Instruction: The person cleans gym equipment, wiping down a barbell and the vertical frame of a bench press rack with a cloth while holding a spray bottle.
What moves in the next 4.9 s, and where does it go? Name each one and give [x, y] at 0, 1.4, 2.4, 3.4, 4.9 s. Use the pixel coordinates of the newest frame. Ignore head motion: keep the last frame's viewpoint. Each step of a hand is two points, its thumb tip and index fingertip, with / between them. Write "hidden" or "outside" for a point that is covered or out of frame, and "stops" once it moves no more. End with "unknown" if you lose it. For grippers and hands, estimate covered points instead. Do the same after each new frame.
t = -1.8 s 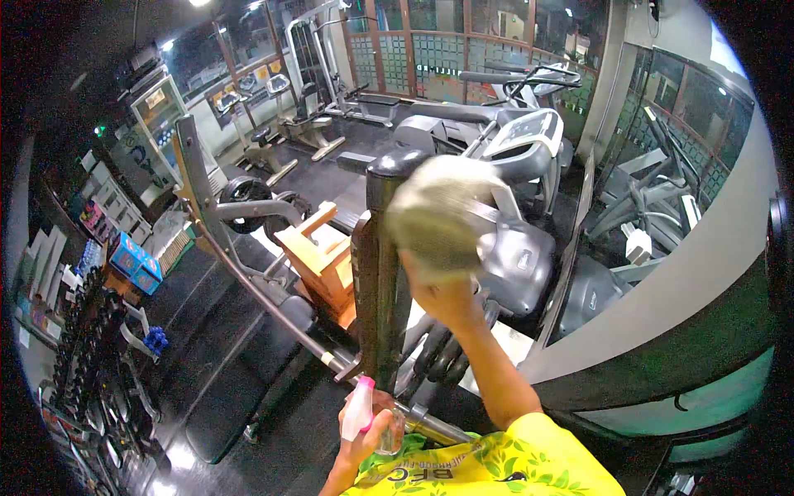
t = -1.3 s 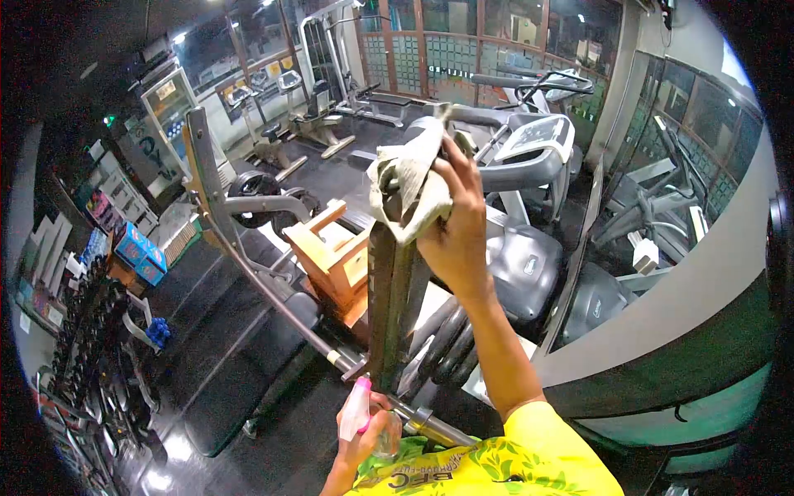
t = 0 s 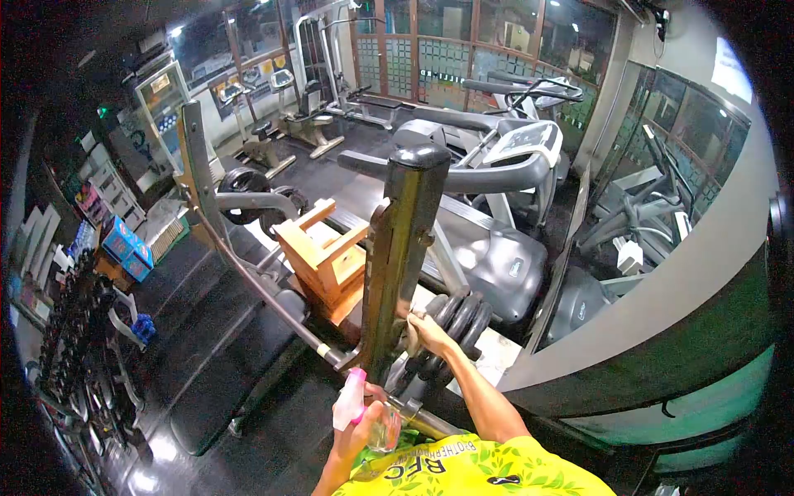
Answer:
beige cleaning cloth: [413, 330] [457, 180] [416, 135] [419, 289] [392, 306]
left hand: [380, 403]/[376, 395] [380, 415]/[377, 406] [378, 408]/[377, 401] [399, 402]/[394, 392] [373, 402]/[367, 390]
right hand: [407, 313]/[398, 307] [453, 187]/[423, 187] [426, 159]/[415, 136] [416, 320]/[413, 294] [389, 332]/[387, 321]

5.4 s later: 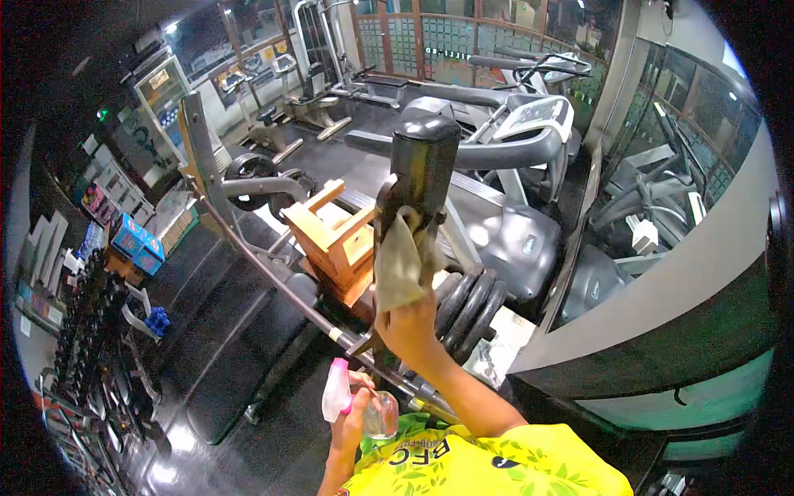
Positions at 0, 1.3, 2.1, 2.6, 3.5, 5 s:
beige cleaning cloth: [403, 260] [383, 359] [459, 268] [435, 291] [429, 295] [419, 191]
clear spray bottle with pink nozzle: [356, 399] [302, 420] [335, 417] [339, 418] [338, 413] [343, 406]
left hand: [368, 388]/[362, 380] [298, 410]/[290, 398] [340, 405]/[331, 396] [346, 406]/[336, 396] [343, 400]/[334, 393] [350, 393]/[341, 384]
right hand: [379, 306]/[383, 276] [396, 366]/[389, 359] [422, 309]/[426, 285] [403, 315]/[405, 301] [437, 268]/[427, 263] [393, 243]/[397, 202]

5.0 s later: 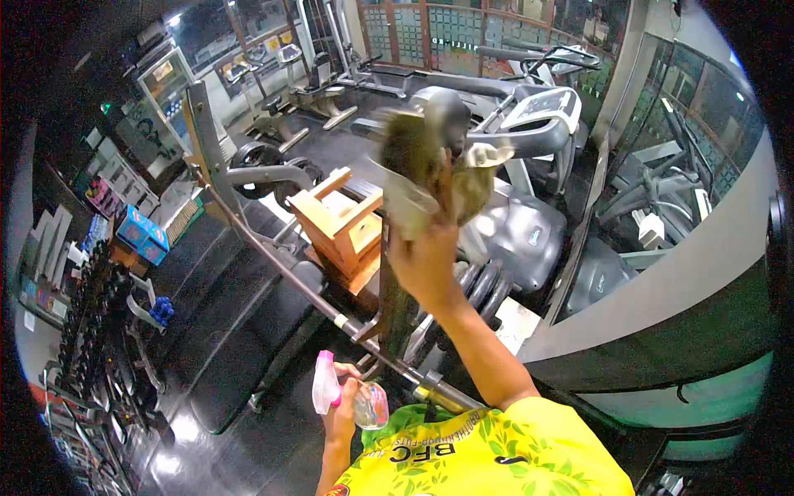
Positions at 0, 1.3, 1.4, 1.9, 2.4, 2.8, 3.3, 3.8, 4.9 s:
beige cleaning cloth: [428, 174] [418, 329] [427, 322] [433, 249] [430, 259] [441, 251] [474, 214] [458, 218] [406, 288]
clear spray bottle with pink nozzle: [347, 393] [348, 394] [346, 394] [346, 393] [353, 391] [353, 390] [351, 391] [351, 387] [367, 378]
left hand: [355, 380]/[346, 371] [356, 381]/[347, 373] [354, 381]/[344, 374] [352, 380]/[342, 372] [360, 377]/[351, 370] [360, 376]/[351, 368] [358, 376]/[350, 369] [358, 372]/[348, 366] [378, 366]/[371, 357]
right hand: [401, 226]/[406, 184] [435, 327]/[418, 311] [450, 318]/[434, 304] [470, 263]/[458, 227] [427, 277]/[452, 253] [426, 262]/[463, 231] [475, 218]/[497, 196] [446, 230]/[464, 202] [396, 309]/[391, 283]

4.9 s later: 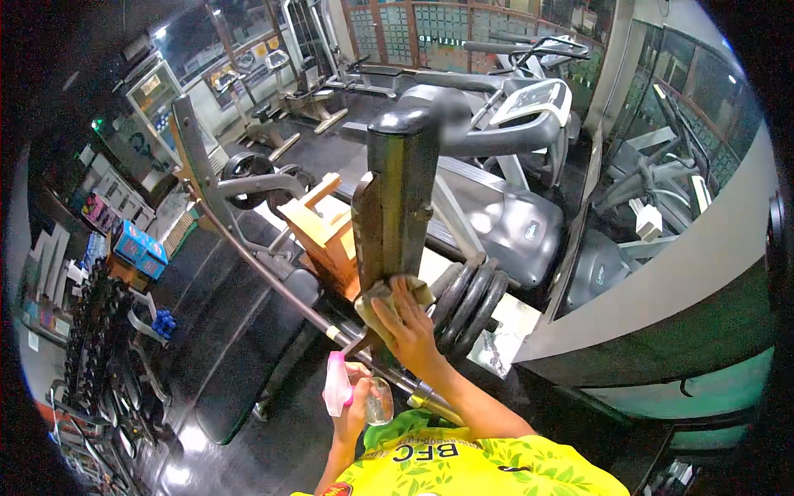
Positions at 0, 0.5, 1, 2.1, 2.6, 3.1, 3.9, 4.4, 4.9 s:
beige cleaning cloth: [391, 301] [437, 282] [407, 317] [424, 309] [382, 229] [385, 341] [380, 317] [358, 358] [352, 361]
clear spray bottle with pink nozzle: [356, 392] [355, 401] [358, 401] [364, 398] [353, 406] [355, 403] [338, 411] [337, 412] [328, 418]
left hand: [366, 380]/[359, 371] [366, 389]/[359, 381] [370, 389]/[363, 380] [376, 386]/[370, 378] [364, 392]/[355, 384] [366, 390]/[358, 382] [346, 396]/[340, 391] [346, 398]/[337, 389] [334, 403]/[320, 393]
right hand: [382, 322]/[374, 298] [442, 288]/[459, 263] [412, 334]/[402, 315] [425, 315]/[425, 291] [386, 250]/[391, 206] [400, 358]/[387, 328] [381, 323]/[388, 300] [376, 360]/[370, 335] [370, 368]/[348, 341]

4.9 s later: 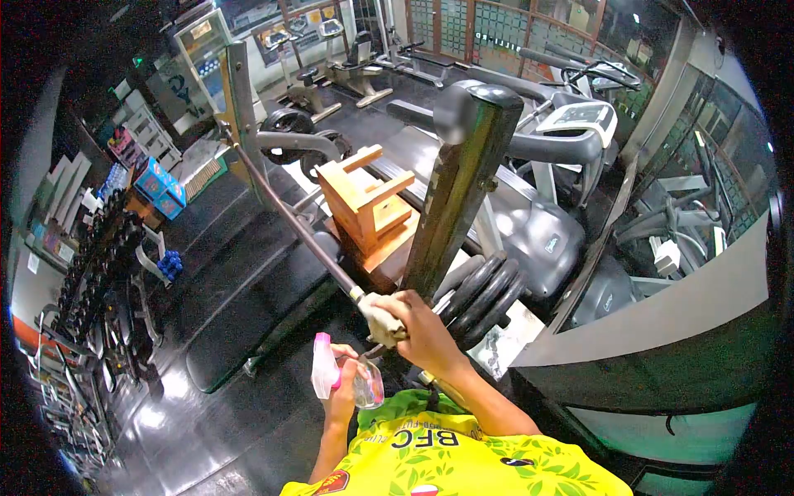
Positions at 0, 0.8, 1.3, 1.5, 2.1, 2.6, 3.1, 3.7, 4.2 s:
beige cleaning cloth: [382, 320] [396, 322] [452, 299] [443, 290] [439, 299] [422, 283] [427, 320] [533, 119] [453, 285]
clear spray bottle with pink nozzle: [345, 374] [337, 373] [336, 373] [346, 371] [362, 369] [359, 372] [370, 374] [369, 370] [380, 362]
left hand: [354, 360]/[342, 348] [344, 355]/[338, 350] [340, 356]/[334, 349] [353, 358]/[337, 337] [372, 354]/[363, 343] [368, 357]/[358, 345] [381, 358]/[374, 352] [380, 356]/[373, 349] [396, 349]/[389, 338]
right hand: [398, 331]/[384, 298] [388, 329]/[402, 314] [457, 303]/[474, 288] [438, 298]/[452, 281] [437, 310]/[444, 287] [431, 303]/[433, 273] [438, 325]/[440, 305] [528, 122]/[536, 100] [452, 287]/[459, 270]

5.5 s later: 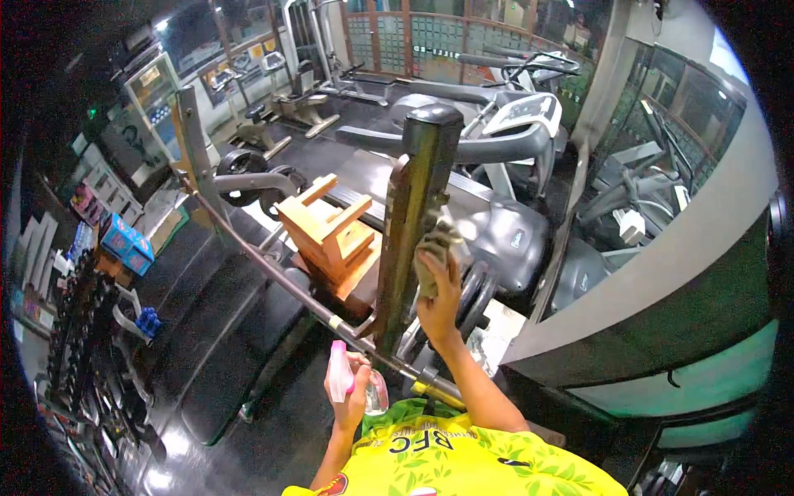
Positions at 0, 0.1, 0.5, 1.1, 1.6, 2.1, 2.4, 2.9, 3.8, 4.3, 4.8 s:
beige cleaning cloth: [435, 252] [431, 266] [444, 290] [419, 308] [404, 258] [411, 292] [373, 164] [377, 281] [387, 115] [478, 182] [423, 110]
clear spray bottle with pink nozzle: [355, 381] [354, 382] [355, 371] [370, 368] [377, 384] [365, 386] [360, 389] [350, 390] [354, 386] stops
left hand: [366, 366]/[360, 362] [366, 367]/[359, 361] [373, 364]/[367, 353] [386, 357]/[378, 345] [388, 372]/[381, 365] [376, 374]/[369, 367] [372, 376]/[365, 370] [360, 375]/[352, 366] [361, 370]/[356, 366] stops
right hand: [433, 289]/[427, 255] [427, 306]/[419, 275] [450, 298]/[458, 272] [420, 317]/[419, 293] [400, 285]/[397, 254] [415, 299]/[428, 268] [399, 185]/[373, 140] [381, 307]/[362, 287] [408, 118]/[392, 80] [458, 130]/[452, 120] [430, 115]/[418, 95]

